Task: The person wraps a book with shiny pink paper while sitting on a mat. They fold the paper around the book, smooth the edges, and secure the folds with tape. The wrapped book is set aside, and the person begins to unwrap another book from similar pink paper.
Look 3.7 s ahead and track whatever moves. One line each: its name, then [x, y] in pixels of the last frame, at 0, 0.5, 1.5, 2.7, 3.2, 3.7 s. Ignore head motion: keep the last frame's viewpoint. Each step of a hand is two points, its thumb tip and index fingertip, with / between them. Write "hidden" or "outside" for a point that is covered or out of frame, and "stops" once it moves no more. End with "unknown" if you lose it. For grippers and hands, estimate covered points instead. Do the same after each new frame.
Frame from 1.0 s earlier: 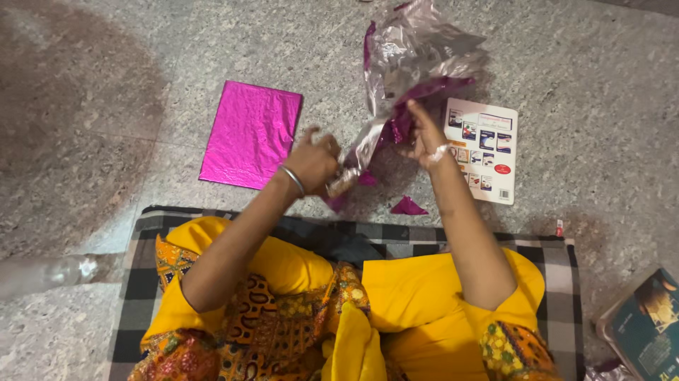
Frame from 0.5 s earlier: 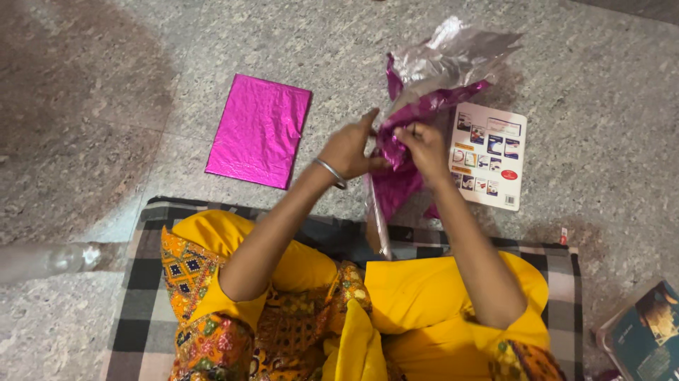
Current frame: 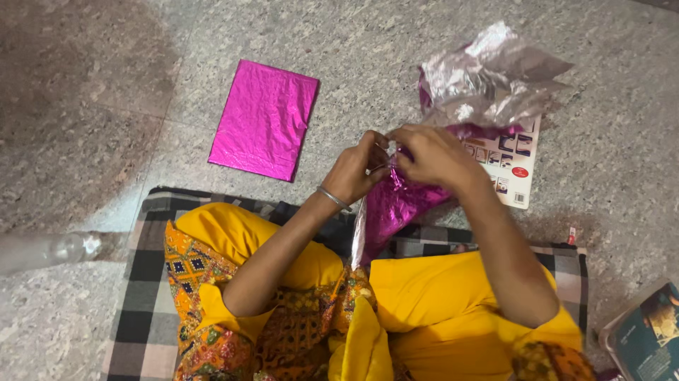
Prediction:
pink and silver foil wrapping sheet: [451, 127] [421, 165] [369, 93] [400, 122] [387, 131] [381, 110]
left hand: [386, 171]/[381, 146] [355, 150]/[356, 136] [272, 95]/[277, 80] [335, 147]/[320, 111] [315, 190]/[310, 185] [357, 174]/[342, 134]
right hand: [403, 155]/[390, 135] [454, 128]/[447, 127] [451, 74]/[458, 62] [416, 181]/[420, 181] [440, 167]/[443, 168] [400, 171]/[395, 172]

